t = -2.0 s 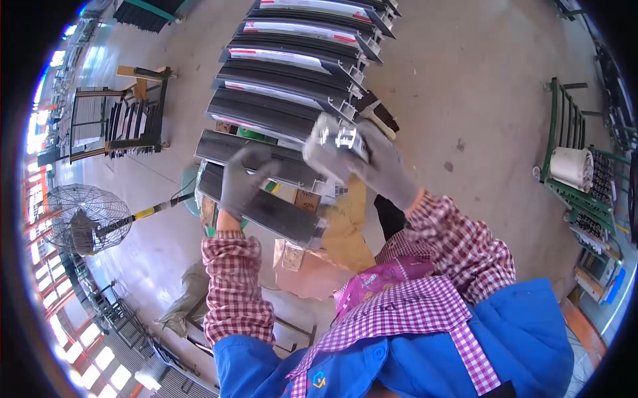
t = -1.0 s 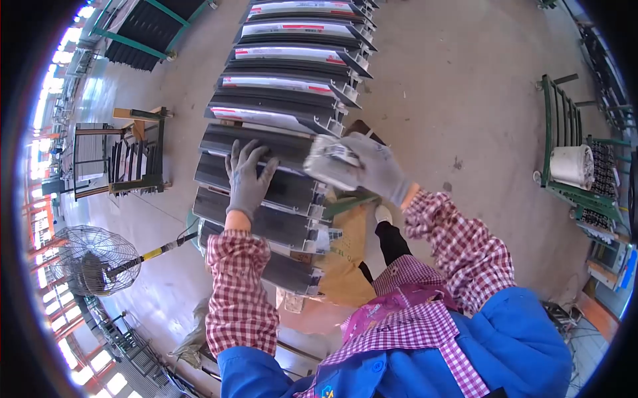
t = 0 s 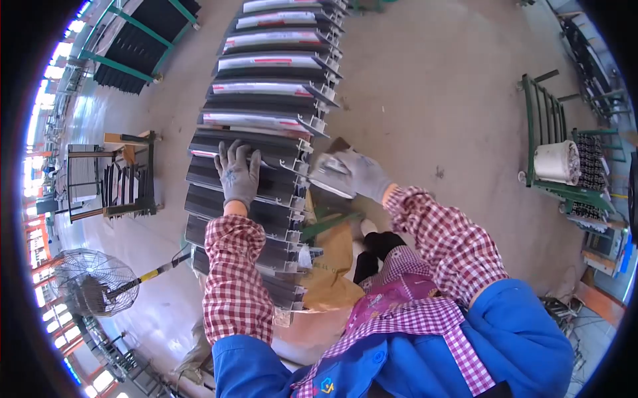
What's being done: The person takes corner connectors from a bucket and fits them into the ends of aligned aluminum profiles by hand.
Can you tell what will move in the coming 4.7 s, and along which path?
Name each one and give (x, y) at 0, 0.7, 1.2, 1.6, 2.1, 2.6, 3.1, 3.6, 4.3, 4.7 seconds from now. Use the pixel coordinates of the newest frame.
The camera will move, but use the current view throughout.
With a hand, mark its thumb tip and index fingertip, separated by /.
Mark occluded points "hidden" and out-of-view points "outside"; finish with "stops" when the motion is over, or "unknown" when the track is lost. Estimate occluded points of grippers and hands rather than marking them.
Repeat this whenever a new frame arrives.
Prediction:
short aluminum profile block: (333, 175) (305, 88) (326, 73) (340, 85) (338, 37) (325, 8) (355, 34) outside (402, 4) outside
left hand: (256, 153)/(247, 147) (255, 107)/(243, 99) (282, 75)/(270, 71) (282, 80)/(270, 73) (284, 54)/(272, 50) (290, 27)/(275, 24) (288, 33)/(275, 30) (295, 10)/(282, 7) (294, 9)/(280, 7) (292, 5)/(283, 7)
right hand: (330, 174)/(333, 158) (312, 91)/(310, 80) (329, 77)/(327, 67) (344, 92)/(340, 78) (341, 37)/(340, 31) (331, 12)/(330, 5) (358, 37)/(354, 28) outside outside outside

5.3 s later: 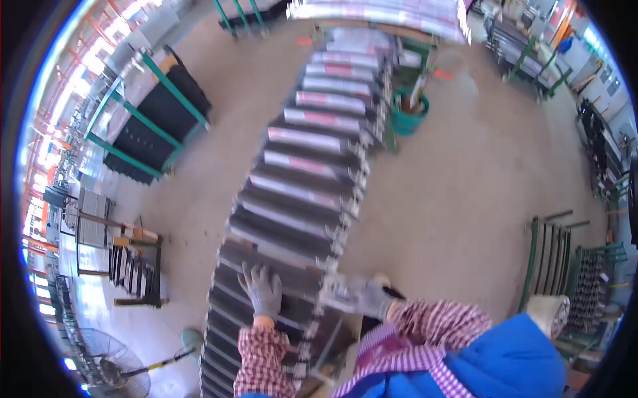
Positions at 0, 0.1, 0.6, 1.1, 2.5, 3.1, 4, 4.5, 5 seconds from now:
short aluminum profile block: (339, 293) (339, 281) (342, 268) (356, 255) (359, 233) (367, 210) (372, 167) (354, 167) (377, 169)
left hand: (277, 277)/(268, 266) (275, 275)/(267, 266) (290, 249)/(283, 233) (288, 242)/(275, 226) (295, 223)/(283, 215) (314, 192)/(301, 178) (316, 169)/(300, 158) (328, 165)/(317, 156) (323, 164)/(313, 159)
right hand: (338, 300)/(330, 284) (347, 289)/(344, 273) (341, 272)/(340, 254) (357, 255)/(358, 238) (362, 225)/(362, 218) (365, 206)/(366, 195) (377, 169)/(375, 159) (357, 167)/(355, 156) (375, 170)/(373, 157)

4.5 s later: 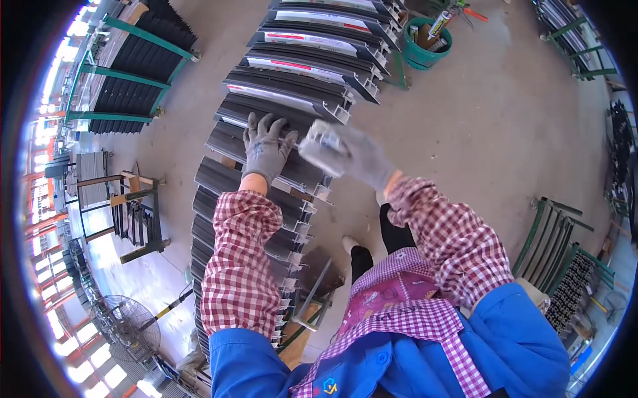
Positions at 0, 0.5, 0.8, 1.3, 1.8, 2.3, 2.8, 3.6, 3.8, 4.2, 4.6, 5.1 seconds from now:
short aluminum profile block: (325, 147) (358, 148) (354, 111) (351, 102) (369, 63) (372, 79) (402, 47) (392, 52) (406, 18) (405, 10) (405, 15) outside
left hand: (295, 135)/(283, 120) (288, 134)/(277, 124) (302, 97)/(291, 84) (302, 99)/(292, 86) (316, 59)/(301, 44) (324, 70)/(312, 59) (317, 48)/(306, 38) (334, 40)/(322, 33) (339, 16)/(326, 11) (352, 18)/(338, 12) (348, 17)/(335, 11) outside
right hand: (327, 149)/(328, 130) (355, 150)/(356, 130) (352, 112)/(358, 102) (349, 108)/(346, 88) (377, 68)/(379, 58) (374, 83)/(373, 66) (407, 49)/(407, 40) (395, 55)/(393, 44) (410, 22)/(408, 16) (407, 9)/(408, 6) (407, 22)/(402, 8) outside

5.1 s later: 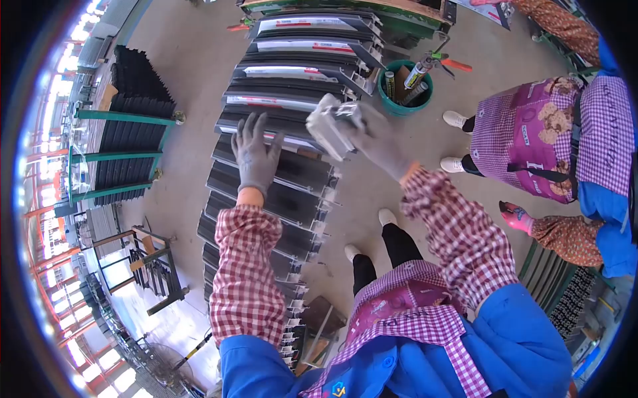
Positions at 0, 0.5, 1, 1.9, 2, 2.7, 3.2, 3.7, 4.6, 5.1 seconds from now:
short aluminum profile block: (334, 126) (319, 136) (347, 157) (323, 85) (338, 97) (361, 67) (377, 26) (374, 44) (393, 31) (366, 5)
left hand: (282, 134)/(268, 122) (288, 140)/(276, 127) (286, 140)/(273, 128) (289, 103)/(277, 91) (288, 103)/(276, 90) (311, 73)/(298, 65) (317, 44)/(302, 36) (323, 50)/(306, 40) (312, 33)/(301, 30) (327, 21)/(313, 14)
right hand: (343, 134)/(345, 114) (316, 138)/(318, 117) (350, 157)/(350, 142) (324, 92)/(329, 80) (334, 102)/(338, 89) (357, 66)/(359, 58) (379, 28)/(380, 23) (374, 45)/(375, 35) (392, 29)/(393, 23) (368, 1)/outside

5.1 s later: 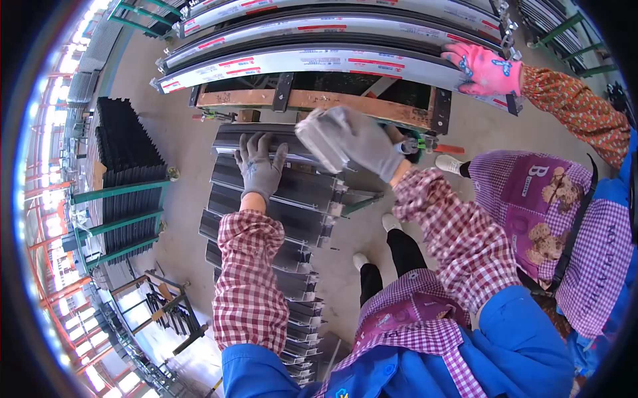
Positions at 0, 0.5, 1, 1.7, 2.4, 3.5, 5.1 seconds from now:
short aluminum profile block: (325, 138) (341, 151) (355, 139) (392, 201) outside outside hidden
left hand: (285, 149)/(269, 134) (283, 147)/(271, 137) (279, 146)/(270, 142) (287, 142)/(264, 130) outside outside unknown
right hand: (326, 136)/(328, 122) (350, 144)/(347, 130) (373, 142)/(374, 130) (384, 198)/(385, 183) outside outside unknown

